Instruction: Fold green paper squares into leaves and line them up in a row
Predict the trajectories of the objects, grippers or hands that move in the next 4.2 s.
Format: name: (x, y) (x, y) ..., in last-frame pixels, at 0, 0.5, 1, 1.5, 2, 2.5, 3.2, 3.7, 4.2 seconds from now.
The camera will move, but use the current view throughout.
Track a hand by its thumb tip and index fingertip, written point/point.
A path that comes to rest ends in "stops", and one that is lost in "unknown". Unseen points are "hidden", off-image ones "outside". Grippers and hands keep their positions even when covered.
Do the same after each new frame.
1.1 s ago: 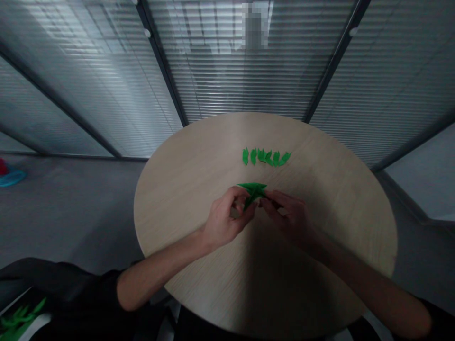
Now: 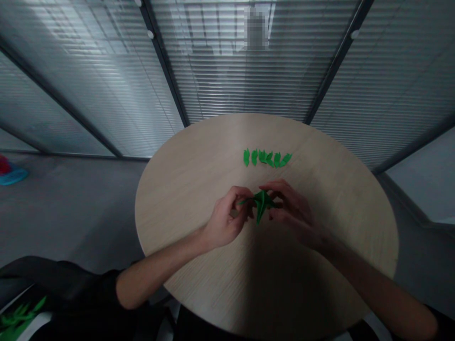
left hand: (249, 202)/(250, 200) (247, 198)/(248, 197) (250, 204)/(252, 199) (252, 205)/(252, 201) (251, 210)/(256, 206) (256, 212)/(256, 206) (248, 208)/(252, 203) (250, 208)/(252, 203) (254, 208)/(253, 203)
right hand: (270, 212)/(261, 192) (271, 201)/(266, 199) (276, 198)/(266, 196) (269, 205)/(261, 199) (268, 207)/(268, 204) stops

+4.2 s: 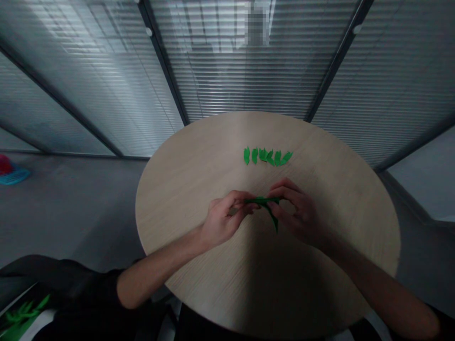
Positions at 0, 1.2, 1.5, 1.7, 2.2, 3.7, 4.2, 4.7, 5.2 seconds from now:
green origami paper: (264, 203) (264, 205) (264, 205) (264, 206) (263, 207) (267, 195) (263, 198) (261, 198) (258, 193)
left hand: (254, 207)/(253, 202) (254, 207)/(253, 203) (253, 207)/(254, 203) (255, 208)/(254, 203) (253, 207)/(255, 202) (250, 205)/(253, 201) (261, 214)/(256, 196) (264, 207)/(262, 198) (261, 200)/(254, 201)
right hand: (269, 203)/(268, 205) (266, 206)/(263, 207) (267, 206)/(263, 208) (265, 207)/(264, 208) (264, 208)/(264, 209) (273, 187)/(270, 179) (268, 197)/(270, 184) (267, 198)/(267, 188) (268, 196)/(275, 183)

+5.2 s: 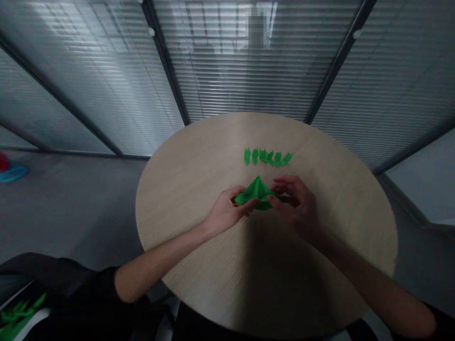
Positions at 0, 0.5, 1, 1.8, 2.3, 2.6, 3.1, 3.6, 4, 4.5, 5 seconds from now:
left hand: (261, 200)/(254, 201) (260, 197)/(255, 200) (258, 194)/(251, 196) (258, 193)/(246, 196) (260, 196)/(254, 200) (250, 186)/(245, 191) (250, 189)/(239, 189) (249, 201)/(256, 196) (250, 203)/(257, 200) (253, 205)/(252, 196) (255, 205)/(257, 203)
right hand: (268, 196)/(275, 183) (265, 195)/(268, 178) (266, 195)/(267, 183) (263, 196)/(270, 181) (263, 198)/(271, 181) (277, 191)/(284, 187) (268, 198)/(267, 198) (274, 197)/(265, 195) (268, 204)/(259, 200) (265, 204)/(265, 199) (265, 204)/(264, 205)

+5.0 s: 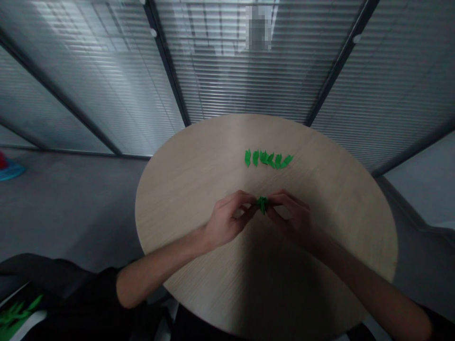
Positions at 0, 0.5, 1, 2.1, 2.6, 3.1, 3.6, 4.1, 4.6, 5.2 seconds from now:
left hand: (256, 208)/(258, 205) (263, 218)/(261, 206) (263, 204)/(259, 204) (256, 195)/(251, 205) (261, 195)/(250, 209) (266, 188)/(255, 206) (265, 194)/(260, 211) (262, 192)/(258, 212) (260, 189)/(254, 210) (258, 186)/(252, 207)
right hand: (266, 207)/(264, 207) (265, 209)/(265, 208) (261, 205)/(262, 205) (252, 218)/(256, 229) (255, 212)/(260, 228) (251, 215)/(259, 229) (256, 207)/(261, 222) (261, 201)/(259, 222) (261, 201)/(265, 222) (257, 207)/(262, 225)

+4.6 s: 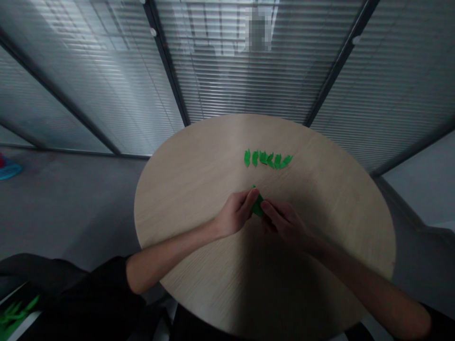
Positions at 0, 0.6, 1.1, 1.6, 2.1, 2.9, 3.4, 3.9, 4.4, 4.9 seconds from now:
green origami paper: (258, 203) (254, 204) (262, 191) (264, 191) (263, 191) (266, 191) (266, 194) (265, 191) (263, 191) (262, 194)
left hand: (259, 189)/(253, 210) (257, 186)/(252, 207) (265, 193)/(256, 208) (262, 195)/(255, 210) (261, 197)/(256, 187) (263, 199)/(261, 199) (262, 206)/(261, 207) (265, 202)/(257, 197) (262, 197)/(254, 193) (259, 197)/(255, 192)
right hand: (260, 201)/(264, 222) (256, 207)/(261, 225) (263, 196)/(265, 215) (266, 195)/(267, 215) (265, 194)/(267, 211) (270, 191)/(268, 207) (269, 192)/(266, 206) (265, 196)/(263, 202) stops

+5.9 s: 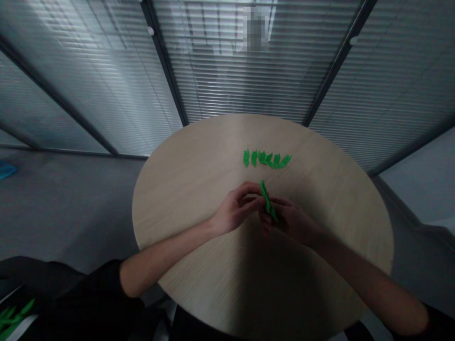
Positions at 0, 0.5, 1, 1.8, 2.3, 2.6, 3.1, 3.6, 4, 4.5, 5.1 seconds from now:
green origami paper: (268, 201) (261, 195) (263, 195) (264, 192) (261, 192) (261, 193) (261, 193) (262, 193) (262, 193) (264, 191) (266, 193)
left hand: (266, 200)/(266, 199) (263, 194)/(256, 190) (260, 197)/(259, 180) (262, 196)/(260, 197) (262, 198)/(257, 194) (263, 199)/(259, 194) (264, 193)/(256, 202) (266, 197)/(258, 204) (266, 196)/(260, 204) (270, 205)/(264, 205) (272, 211)/(268, 213)
right hand: (263, 202)/(261, 210) (266, 194)/(265, 207) (261, 198)/(261, 205) (262, 197)/(262, 202) (264, 197)/(260, 202) (262, 195)/(261, 201) (264, 193)/(263, 202) (264, 195)/(267, 203) (264, 195)/(268, 204) (265, 193)/(268, 203) (262, 198)/(263, 203)

